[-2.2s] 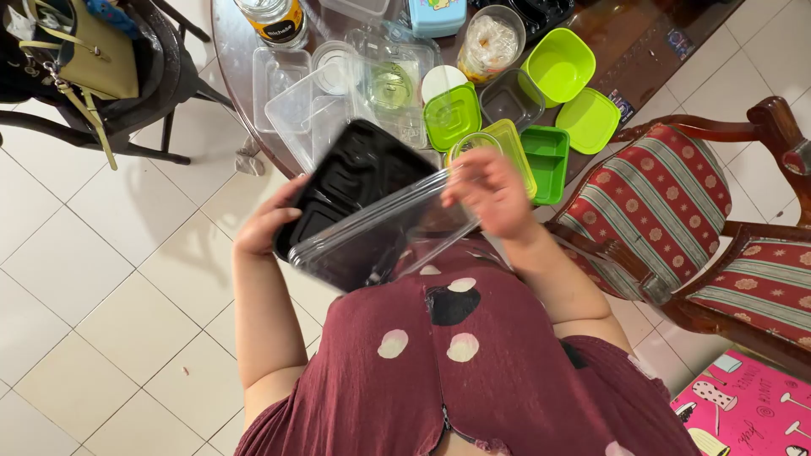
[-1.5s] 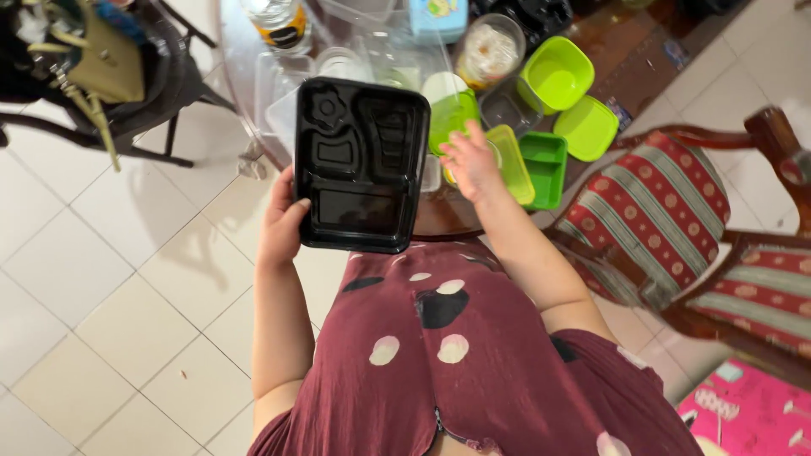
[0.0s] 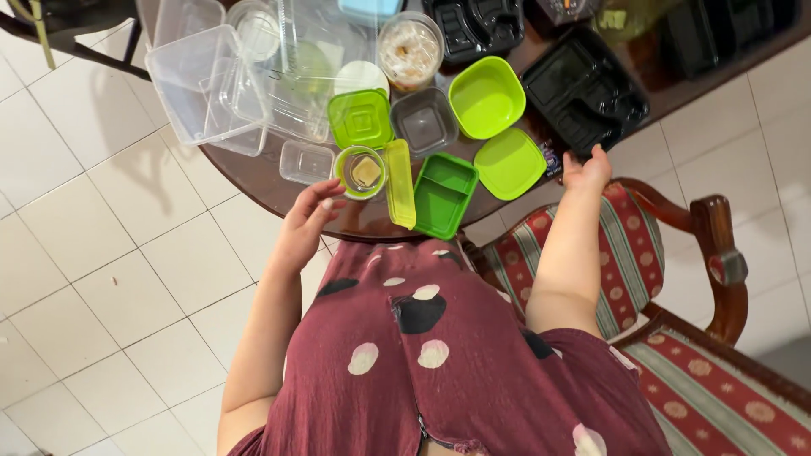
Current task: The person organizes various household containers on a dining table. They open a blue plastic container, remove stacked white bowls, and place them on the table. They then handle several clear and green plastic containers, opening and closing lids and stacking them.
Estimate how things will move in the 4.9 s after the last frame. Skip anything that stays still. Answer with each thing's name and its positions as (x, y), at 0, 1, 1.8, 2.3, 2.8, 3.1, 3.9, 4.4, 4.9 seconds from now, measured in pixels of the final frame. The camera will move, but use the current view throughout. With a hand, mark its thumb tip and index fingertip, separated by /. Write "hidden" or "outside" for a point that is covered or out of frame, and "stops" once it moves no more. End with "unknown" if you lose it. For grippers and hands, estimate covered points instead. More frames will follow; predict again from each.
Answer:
left hand: (328, 204)/(334, 182) (161, 287)/(164, 268) outside outside outside outside outside outside outside
right hand: (603, 136)/(593, 131) (135, 289)/(112, 288) outside outside unknown

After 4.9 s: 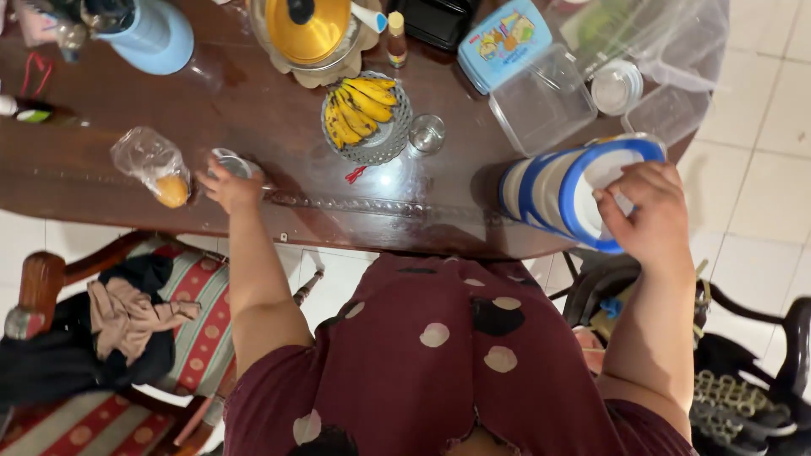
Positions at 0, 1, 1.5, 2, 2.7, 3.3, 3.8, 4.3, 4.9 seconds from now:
blue carrier with stacked white bowls: (583, 190) (585, 197) (588, 199) (583, 199) (585, 199) (574, 202) (573, 202) (571, 202) (491, 190)
white mug: (236, 170) (210, 166) stops
grey basket of bananas: (366, 118) (368, 118) (264, 117) (216, 96) stops
clear drinking glass: (427, 134) (427, 134) (427, 134) (427, 134) (316, 114) (263, 96) stops
small brown bottle with cream cap: (397, 41) (397, 41) (397, 41) (397, 41) (397, 41) (397, 41) (379, 88) (272, 141) (262, 140)
left hand: (260, 175)/(208, 156) (336, 144)/(332, 139) (277, 159)/(273, 156) (402, 131)/(382, 100) (321, 131)/(301, 85) (369, 68)/(349, 14) (375, 80)/(376, 71) (270, 138)/(261, 122) (461, 204)/(475, 173)
right hand: (600, 196)/(613, 198) (611, 195)/(615, 200) (609, 194)/(615, 201) (604, 190)/(612, 200) (604, 188)/(613, 199) (596, 189)/(603, 197) (596, 186)/(604, 197) (602, 184)/(605, 190) (517, 181)/(530, 163)

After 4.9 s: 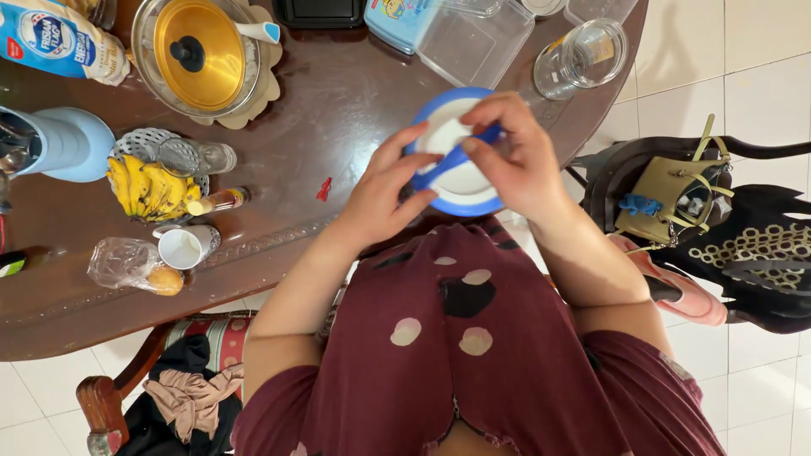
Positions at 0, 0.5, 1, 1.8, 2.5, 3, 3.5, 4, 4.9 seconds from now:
blue carrier with stacked white bowls: (459, 152) (425, 144) (426, 120) (428, 123) (421, 133) (428, 149) (442, 158) (436, 149) (435, 147)
left hand: (426, 192)/(425, 156) (406, 181)/(414, 139) (423, 174)/(422, 117) (420, 183)/(413, 119) (419, 180)/(421, 129) (420, 187)/(419, 148) (423, 182)/(418, 155) (421, 195)/(413, 185) (403, 181)/(399, 164)
right hand: (469, 148)/(472, 126) (461, 139)/(464, 112) (423, 186)/(428, 104) (421, 192)/(424, 118) (436, 123)/(452, 103) (430, 97)/(447, 95) (438, 106)/(453, 101) (429, 197)/(428, 166) (416, 200)/(416, 168)

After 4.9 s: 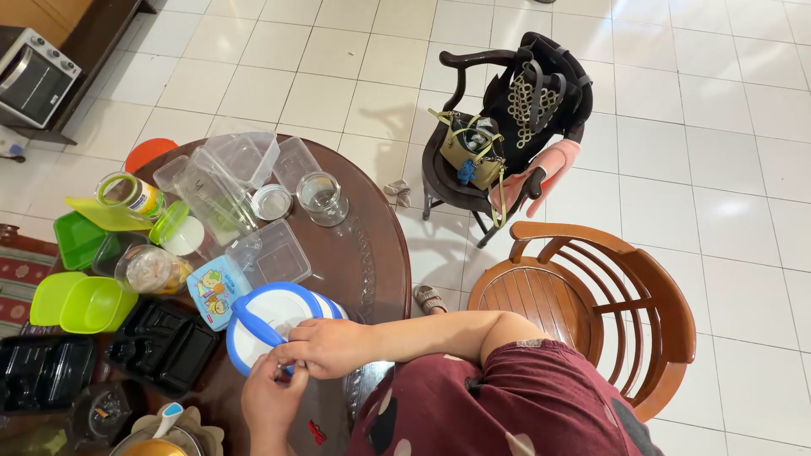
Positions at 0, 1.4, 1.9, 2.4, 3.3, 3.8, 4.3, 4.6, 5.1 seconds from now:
blue carrier with stacked white bowls: (284, 329) (267, 329) (264, 328) (266, 331) (260, 382) (250, 414) (248, 395) stops
left hand: (303, 363)/(292, 359) (308, 353)/(295, 353) (308, 353)/(295, 353) (310, 359)/(295, 360) (258, 445)/(248, 427) (294, 421)/(273, 413) (304, 409)/(268, 392) (307, 404)/(272, 396) (304, 404)/(283, 396)
right hand: (307, 363)/(274, 356) (317, 346)/(276, 326) (314, 348)/(273, 331) (314, 349)/(271, 336) (275, 353)/(245, 348) (293, 418)/(285, 403) (306, 398)/(274, 398) (308, 395)/(266, 396) (305, 396)/(280, 394)

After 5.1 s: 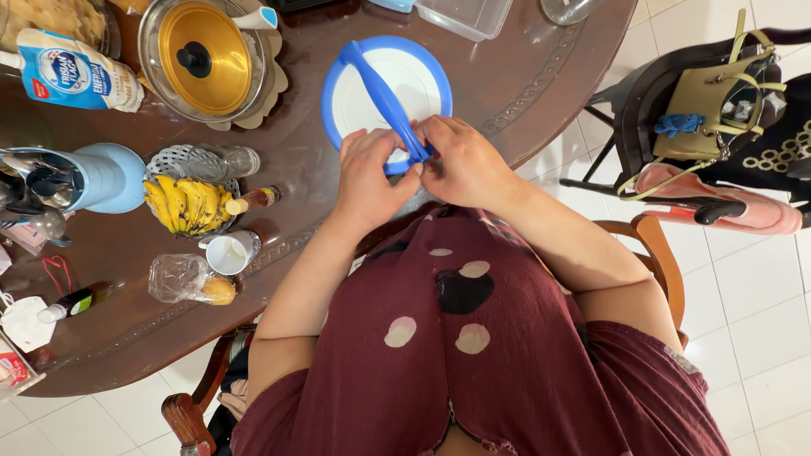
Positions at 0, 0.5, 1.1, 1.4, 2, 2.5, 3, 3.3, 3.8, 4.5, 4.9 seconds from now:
blue carrier with stacked white bowls: (387, 103) (385, 103) (387, 108) (388, 114) (406, 127) (434, 121) (431, 122) (406, 144) (354, 109) (337, 116) (348, 118)
left hand: (415, 168)/(410, 141) (413, 162)/(412, 141) (417, 167)/(407, 153) (412, 176)/(402, 158) (381, 176)/(388, 147) (386, 141)/(380, 136) (391, 152)/(378, 141) (400, 162)/(392, 150) (397, 175)/(400, 156) (351, 148)/(357, 154) (343, 153)/(353, 161)
right hand: (428, 165)/(418, 139) (417, 163)/(416, 138) (424, 169)/(422, 142) (418, 183)/(415, 150) (415, 156)/(392, 129) (415, 129)/(423, 127) (392, 132)/(385, 118) (396, 105)/(388, 91) (403, 140)/(389, 117) (361, 143)/(353, 128) (359, 152)/(351, 138)

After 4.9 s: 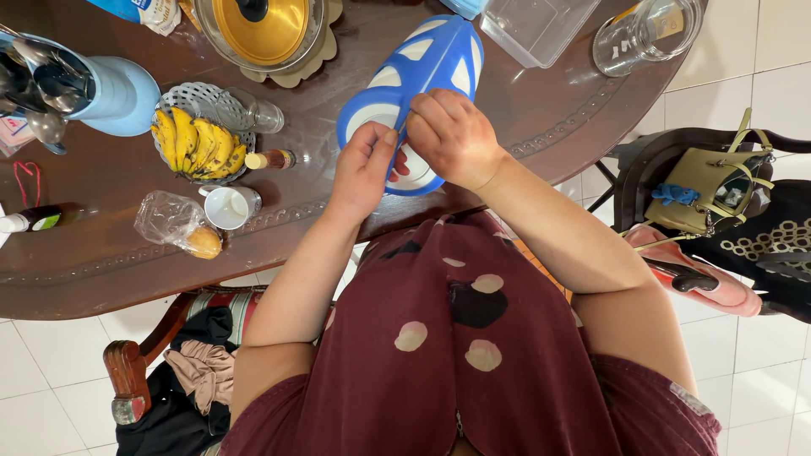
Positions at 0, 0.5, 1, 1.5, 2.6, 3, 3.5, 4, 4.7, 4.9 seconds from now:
blue carrier with stacked white bowls: (411, 101) (418, 108) (423, 100) (433, 108) (437, 105) (435, 111) (430, 115) (438, 114) stops
small metal utensil: hidden hidden hidden hidden hidden hidden (44, 121) outside (549, 7) (521, 50)
left hand: (392, 135)/(397, 146) (365, 134)/(388, 156) (407, 161)/(416, 158) (438, 69)/(446, 72) (423, 183)/(418, 163) (432, 183)/(427, 160) (77, 120)/(8, 119) outside (468, 153)/(448, 90) (454, 146)/(457, 72)
right hand: (414, 138)/(414, 121) (399, 174)/(399, 161) (431, 166)/(451, 134) (464, 85)/(478, 50) (428, 176)/(445, 161) (436, 174)/(447, 161) (446, 175)/(449, 158) (456, 169)/(462, 152) (538, 38)/outside (559, 64)/(516, 35)

